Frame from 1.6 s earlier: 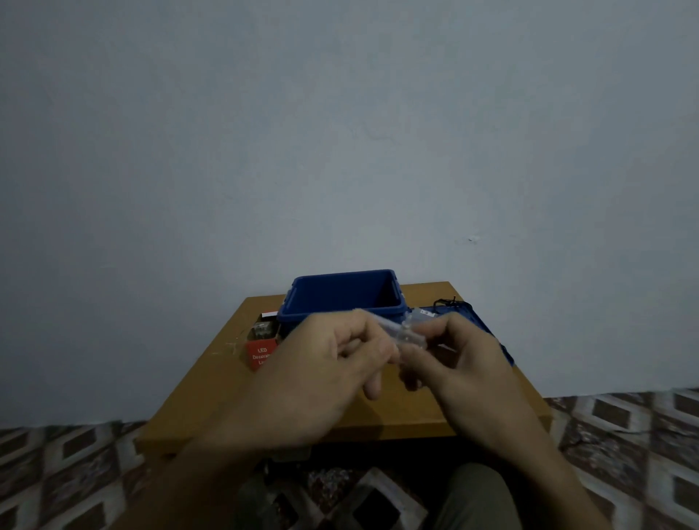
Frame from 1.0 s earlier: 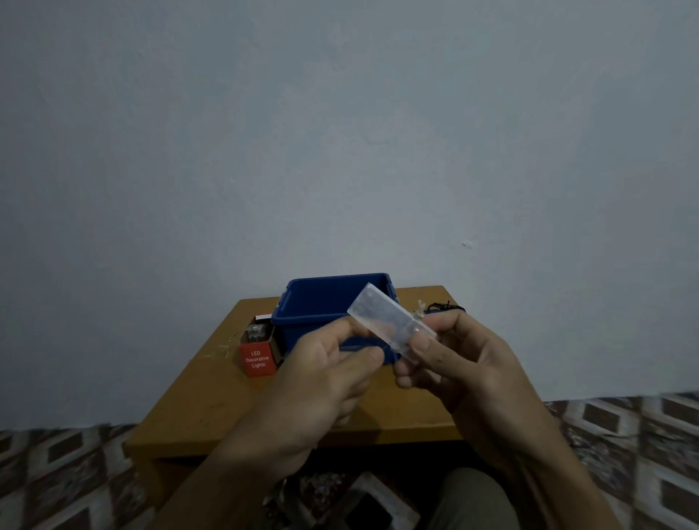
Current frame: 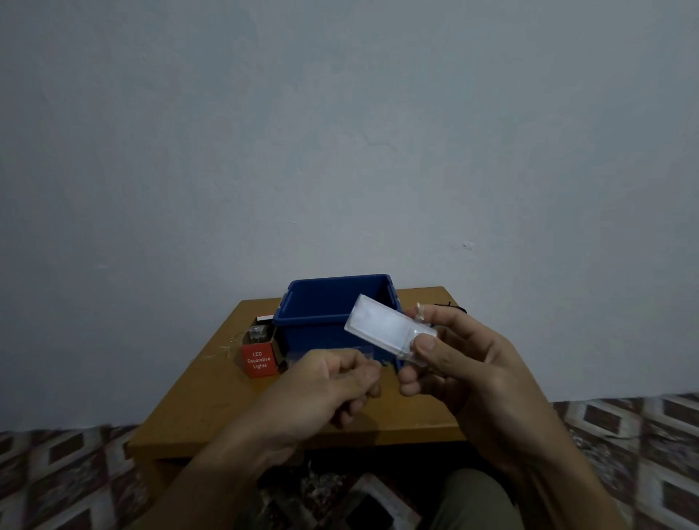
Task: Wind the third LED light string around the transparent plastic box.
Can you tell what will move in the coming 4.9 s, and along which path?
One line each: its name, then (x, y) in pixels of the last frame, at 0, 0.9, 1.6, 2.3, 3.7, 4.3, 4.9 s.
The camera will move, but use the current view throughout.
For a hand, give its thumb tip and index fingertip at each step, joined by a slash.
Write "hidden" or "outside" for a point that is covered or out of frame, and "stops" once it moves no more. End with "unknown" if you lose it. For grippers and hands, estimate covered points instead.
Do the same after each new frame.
LED light string with clear battery case: (390, 329) (403, 332) (394, 322) (391, 326) (380, 367) (399, 313) (394, 325)
left hand: (382, 364)/(380, 395) (397, 327)/(416, 334) (379, 334)/(389, 340) (384, 351)/(407, 331) (386, 319)/(379, 349) (386, 329)/(400, 319) (381, 346)/(401, 331)
right hand: (405, 345)/(400, 320) (409, 344)/(408, 319) (406, 343)/(404, 307) (410, 349)/(401, 315) (397, 368)/(397, 361) (420, 333)/(419, 314) (415, 356)/(402, 312)

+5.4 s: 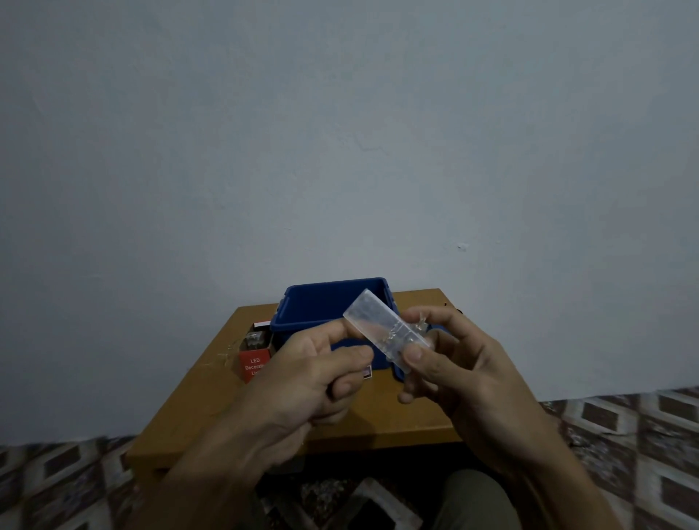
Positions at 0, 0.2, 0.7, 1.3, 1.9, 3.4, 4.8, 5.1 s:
LED light string with clear battery case: (387, 329) (392, 324) (396, 328) (376, 373) (391, 322) (401, 318) (385, 344) (385, 338)
left hand: (374, 351)/(393, 332) (379, 347)/(399, 322) (368, 353)/(369, 381) (379, 322)/(369, 346) (376, 325)/(379, 343) (375, 341)/(389, 346) (364, 326)/(369, 345) (371, 333)/(375, 346)
right hand: (403, 354)/(396, 319) (407, 342)/(400, 323) (425, 351)/(406, 330) (394, 375)/(388, 362) (409, 340)/(408, 318) (419, 345)/(409, 320) (393, 362)/(385, 324) (392, 359)/(381, 322)

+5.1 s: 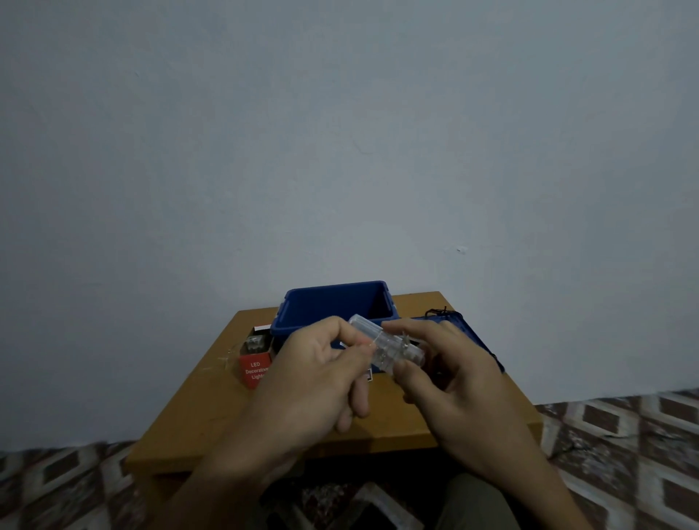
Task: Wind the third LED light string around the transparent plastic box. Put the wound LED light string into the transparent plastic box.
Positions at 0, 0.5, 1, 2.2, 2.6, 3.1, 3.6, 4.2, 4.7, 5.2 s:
LED light string with clear battery case: (386, 342) (383, 340) (390, 335) (377, 349) (357, 364) (365, 377) (413, 395) (455, 350) (447, 365) (380, 380)
transparent plastic box with label: hidden hidden hidden hidden (424, 352) (424, 352) (424, 352) (423, 355) (406, 355) (352, 387)
left hand: (371, 337)/(375, 350) (365, 343)/(376, 354) (363, 333)/(371, 340) (361, 344)/(356, 335) (344, 357)/(346, 342) (346, 372)/(360, 365) (402, 379)/(411, 368) (416, 354)/(412, 349) (393, 358)/(383, 337) (338, 398)/(345, 367)
right hand: (393, 363)/(381, 326) (398, 353)/(385, 322) (405, 353)/(394, 319) (392, 357)/(379, 329) (364, 386)/(345, 356) (374, 374)/(360, 370) (412, 383)/(408, 389) (451, 339)/(458, 345) (446, 356)/(449, 361) (380, 374)/(388, 377)

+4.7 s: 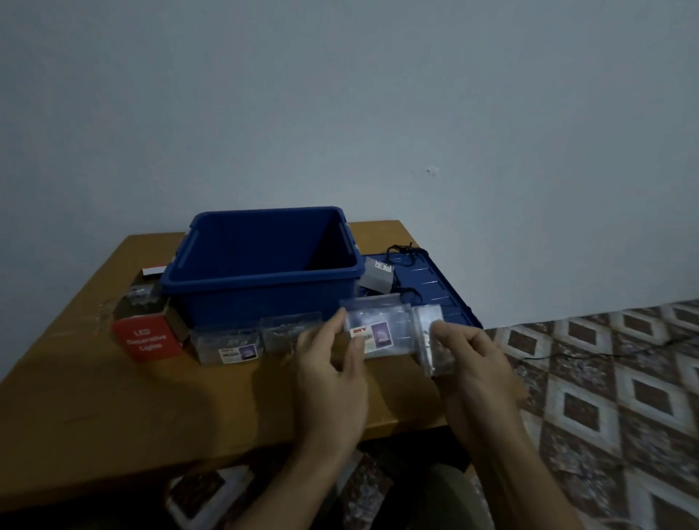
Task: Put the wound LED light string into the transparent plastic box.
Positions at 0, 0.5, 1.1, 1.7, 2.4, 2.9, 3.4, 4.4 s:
LED light string with clear battery case: (433, 340) (338, 364) (303, 345) (286, 346) (281, 367) (291, 382) (284, 377) (283, 382)
transparent plastic box with label: (379, 329) (296, 372) (290, 376) (285, 377) (286, 378) (291, 376) (281, 373) (280, 380)
left hand: (359, 332)/(344, 299) (275, 384)/(285, 342) (273, 384)/(278, 342) (270, 385)/(268, 339) (273, 389)/(273, 347) (273, 385)/(281, 375) (259, 374)/(251, 345) (261, 365)/(268, 356)
right hand: (433, 329)/(433, 333) (339, 355)/(349, 358) (307, 340)/(312, 336) (294, 352)/(302, 347) (285, 376)/(297, 378) (312, 382)/(309, 368) (315, 361)/(309, 360) (310, 366)/(310, 369)

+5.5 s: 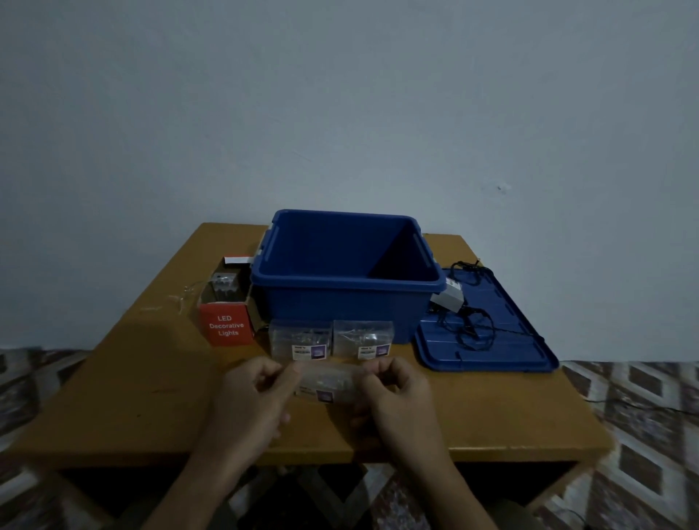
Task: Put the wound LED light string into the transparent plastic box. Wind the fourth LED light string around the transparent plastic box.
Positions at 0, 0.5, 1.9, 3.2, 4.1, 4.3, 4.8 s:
LED light string with clear battery case: (327, 385) (296, 360) hidden (281, 371) hidden hidden hidden
transparent plastic box with label: (327, 382) (296, 357) (287, 369) stops
LED light string with clear battery case: (226, 282) (226, 282) (220, 279) (193, 228) (362, 448) (420, 475) (525, 478)
left hand: (300, 359)/(295, 382) (263, 355)/(265, 362) (162, 286)/(166, 284) (113, 226)/(114, 243) unknown
right hand: (358, 374)/(358, 374) (323, 348)/(327, 358) (211, 285)/(222, 282) (184, 211)/(212, 223) outside/(451, 487) outside/(501, 525) outside/(568, 507)

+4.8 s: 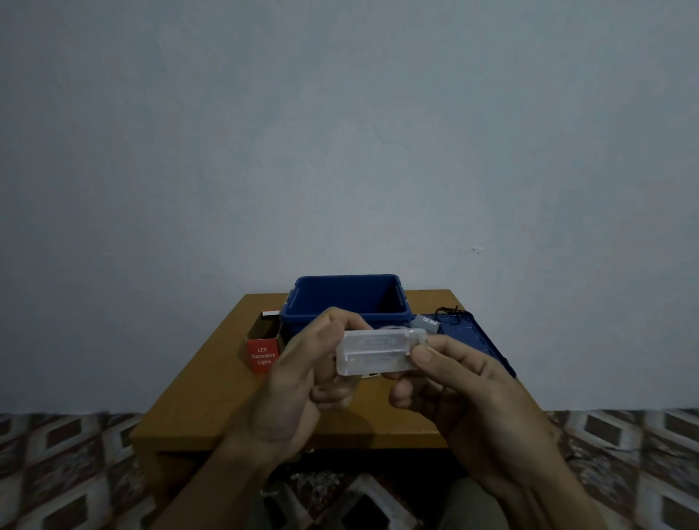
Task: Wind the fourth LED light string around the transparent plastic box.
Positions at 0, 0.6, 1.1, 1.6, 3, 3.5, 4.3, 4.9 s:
LED light string with clear battery case: (380, 351) (396, 342) (397, 349) (413, 344) (398, 341) (399, 340) (399, 349) (408, 357)
left hand: (349, 333)/(373, 338) (397, 347)/(408, 351) (403, 362)/(414, 394) (415, 402)/(424, 419) (393, 368)/(402, 360) (396, 357)/(400, 400) (405, 360)/(402, 409) (406, 367)/(402, 391)
right hand: (414, 359)/(389, 353) (424, 362)/(417, 338) (420, 362)/(416, 334) (431, 356)/(428, 328) (418, 360)/(422, 340) (419, 359)/(419, 322) (422, 363)/(414, 332) (425, 364)/(416, 336)

